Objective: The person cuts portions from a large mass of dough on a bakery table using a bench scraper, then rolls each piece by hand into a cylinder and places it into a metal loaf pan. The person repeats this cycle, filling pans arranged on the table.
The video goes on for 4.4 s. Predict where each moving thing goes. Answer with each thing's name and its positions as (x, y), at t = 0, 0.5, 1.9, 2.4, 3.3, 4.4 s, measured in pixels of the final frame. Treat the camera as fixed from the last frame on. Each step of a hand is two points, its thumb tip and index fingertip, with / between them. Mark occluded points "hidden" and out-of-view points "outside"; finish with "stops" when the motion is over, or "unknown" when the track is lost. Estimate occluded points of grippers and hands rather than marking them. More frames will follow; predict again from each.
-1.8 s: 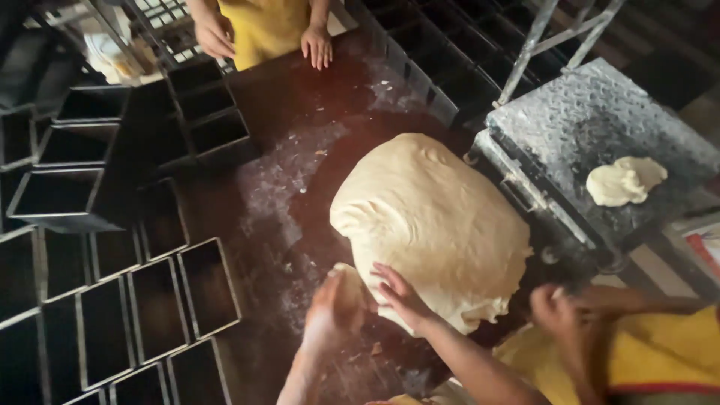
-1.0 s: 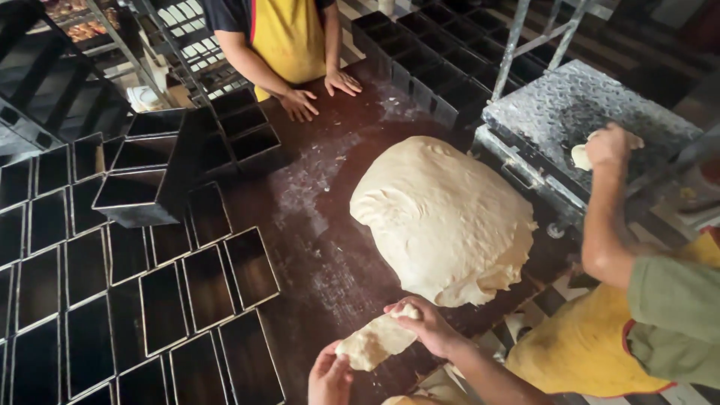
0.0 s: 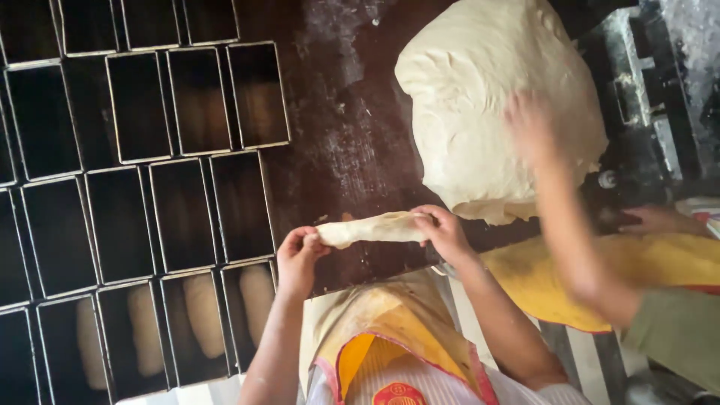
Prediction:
small dough portion: (371, 230) (369, 220) (381, 193) (387, 193) (370, 200) (380, 202)
left hand: (315, 235)/(316, 231) (355, 224)/(353, 209) (376, 216)/(374, 204) (369, 214)/(369, 206) (364, 227)/(378, 227) (308, 219)/(301, 215)
right hand: (418, 218)/(413, 212) (363, 230)/(360, 206) (373, 241)/(369, 228) (375, 249)/(373, 241) (385, 227)/(386, 224) (441, 186)/(442, 178)

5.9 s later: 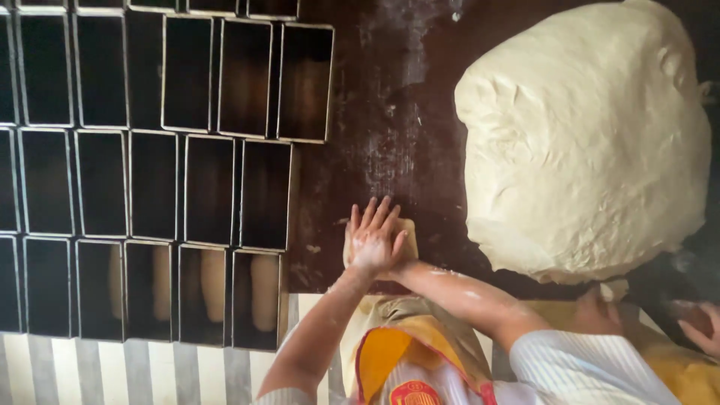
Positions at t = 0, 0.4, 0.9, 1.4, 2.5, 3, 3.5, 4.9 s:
small dough portion: (380, 242) (369, 255) (376, 245) (383, 267) (386, 266) (383, 260) (383, 222) (390, 263)
left hand: (404, 234)/(397, 205) (373, 235)/(369, 207) (381, 261)/(367, 224) (373, 275)/(376, 264) (376, 261)/(376, 239) (379, 266)/(379, 248) (378, 195)/(374, 174) (343, 275)/(340, 257)
right hand: (360, 256)/(356, 232) (354, 262)/(363, 219) (367, 299)/(374, 248) (386, 268)/(381, 261) (398, 261)/(396, 242) (389, 273)/(388, 254) (383, 198)/(392, 173) (437, 263)/(436, 257)

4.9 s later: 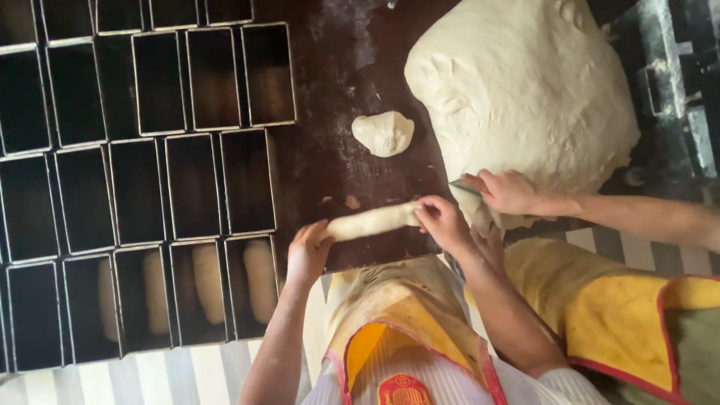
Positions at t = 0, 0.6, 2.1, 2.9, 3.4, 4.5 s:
small dough portion: (374, 222) (364, 185) (385, 249) (58, 312) stops
small dough portion: (382, 133) (382, 133) (382, 133) (382, 133) (382, 133) (366, 234)
left hand: (331, 240)/(326, 224) (351, 148)/(338, 131) (344, 278)/(339, 269) (141, 374)/(135, 368) (126, 284)/(126, 276) (324, 254)/(325, 246)
right hand: (416, 210)/(415, 205) (359, 157)/(359, 124) (406, 232)/(404, 221) (224, 304)/(214, 286) (366, 267)/(368, 253) (412, 248)/(412, 247)

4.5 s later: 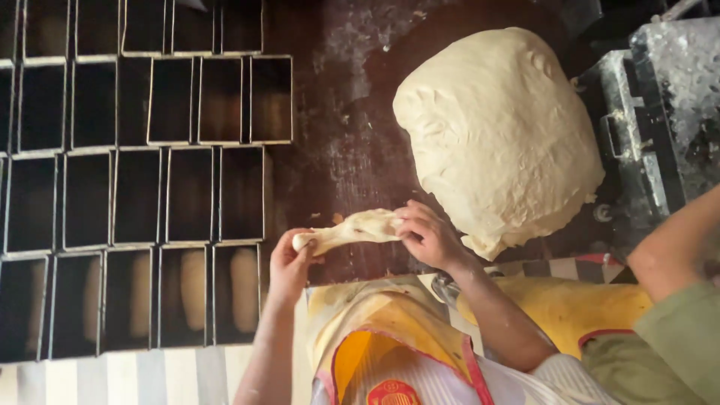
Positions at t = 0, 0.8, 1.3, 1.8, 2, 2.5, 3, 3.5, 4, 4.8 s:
small dough portion: (354, 230) (362, 238) (358, 240) (346, 243) (356, 244) (348, 249) (379, 251) (364, 237) (370, 238) (363, 231)
left hand: (314, 240)/(315, 234) (328, 239)/(325, 226) (363, 236)/(357, 217) (354, 242)/(348, 216) (308, 226)/(299, 205) (272, 252)/(272, 239) (367, 225)/(367, 217) (345, 188)/(345, 175) (393, 212)/(384, 191) (368, 258)/(363, 218)
right hand: (400, 233)/(400, 231) (397, 235)/(395, 223) (368, 233)/(364, 209) (364, 243)/(360, 217) (385, 233)/(390, 210) (405, 248)/(405, 235) (394, 252)/(395, 244) (393, 233)/(394, 225) (351, 238)/(353, 212) (369, 261)/(372, 221)

